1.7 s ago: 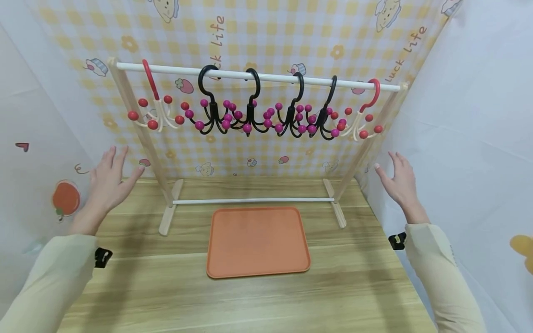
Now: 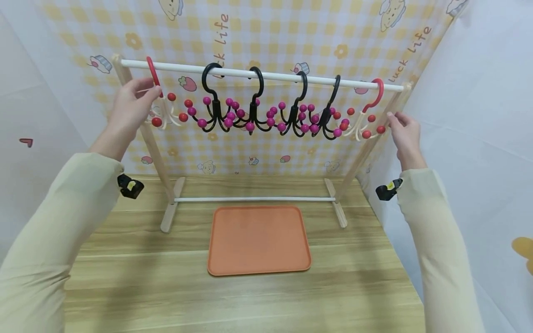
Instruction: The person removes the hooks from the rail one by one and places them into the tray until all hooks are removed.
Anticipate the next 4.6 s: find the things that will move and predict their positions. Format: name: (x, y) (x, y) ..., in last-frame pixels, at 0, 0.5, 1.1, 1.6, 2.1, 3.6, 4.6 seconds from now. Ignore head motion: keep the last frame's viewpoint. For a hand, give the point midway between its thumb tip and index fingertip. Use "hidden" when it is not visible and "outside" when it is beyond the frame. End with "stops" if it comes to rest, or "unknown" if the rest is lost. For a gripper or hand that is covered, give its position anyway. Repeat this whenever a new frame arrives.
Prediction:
cream multi-prong hook with red top and red balls: (162, 102) (163, 103) (153, 88) (168, 123) (180, 149) (226, 211) (229, 218)
left hand: (151, 79) (153, 75) (137, 52) (155, 84) (174, 117) (221, 196) (226, 204)

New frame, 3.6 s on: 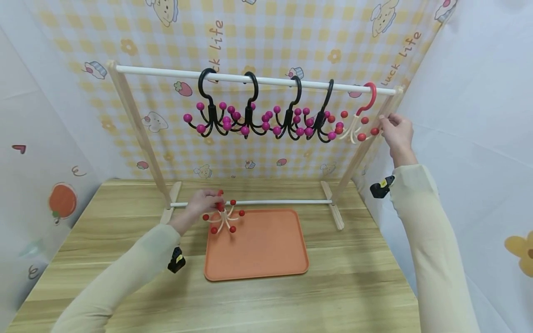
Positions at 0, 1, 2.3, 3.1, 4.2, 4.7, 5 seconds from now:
left hand: (218, 199) (223, 208) (206, 135) (193, 97) (199, 82) (203, 81) (203, 75)

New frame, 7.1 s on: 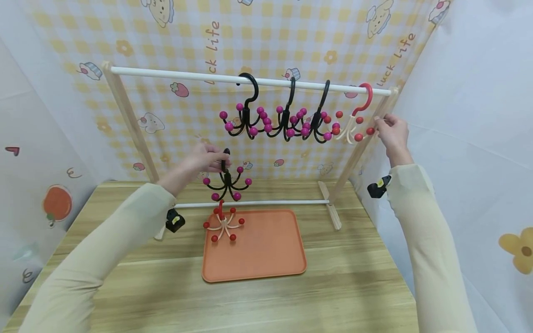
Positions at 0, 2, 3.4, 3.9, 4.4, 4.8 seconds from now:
black multi-prong hook with magenta balls: (227, 179) (254, 223) stops
left hand: (225, 157) (255, 211) (241, 198) (212, 169) (180, 143) (148, 118)

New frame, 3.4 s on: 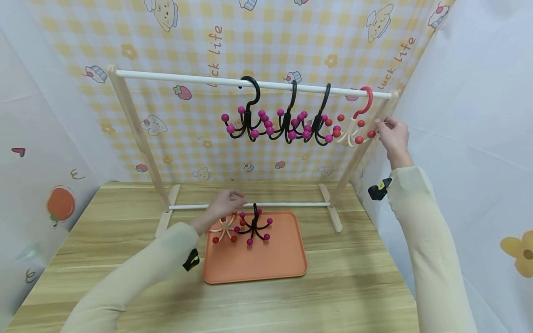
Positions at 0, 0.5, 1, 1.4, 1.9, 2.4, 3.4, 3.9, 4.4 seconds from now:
left hand: (243, 199) (214, 171) (183, 144) (152, 120) (118, 102) (127, 109) (129, 112) stops
right hand: (375, 118) (375, 117) (376, 118) (375, 117) (375, 117) (374, 118) (379, 115) (388, 99) (316, 131)

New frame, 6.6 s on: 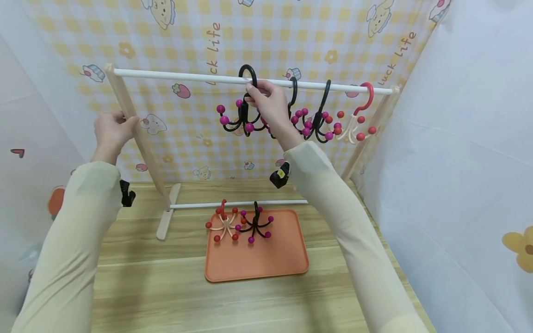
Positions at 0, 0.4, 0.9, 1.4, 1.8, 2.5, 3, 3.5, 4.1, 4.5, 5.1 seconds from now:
black multi-prong hook with magenta balls: (243, 111) (240, 114) (242, 139) (250, 164) (262, 179) (280, 194) (283, 209) (284, 216) stops
right hand: (243, 83) (241, 85) (240, 111) (249, 139) (260, 157) (279, 178) (283, 195) (283, 205) (284, 208) (290, 194) (298, 149)

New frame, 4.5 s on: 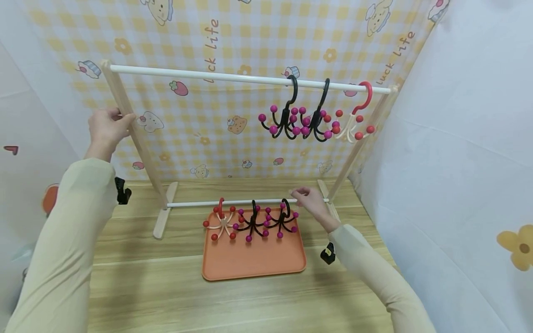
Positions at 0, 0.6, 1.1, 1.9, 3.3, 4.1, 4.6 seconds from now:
black multi-prong hook with magenta balls: (286, 117) (286, 117) (286, 117) (286, 117) (284, 113) (277, 131) (266, 158)
right hand: (288, 193) (296, 148) (301, 119) (296, 96) (287, 81) (278, 96) (265, 129)

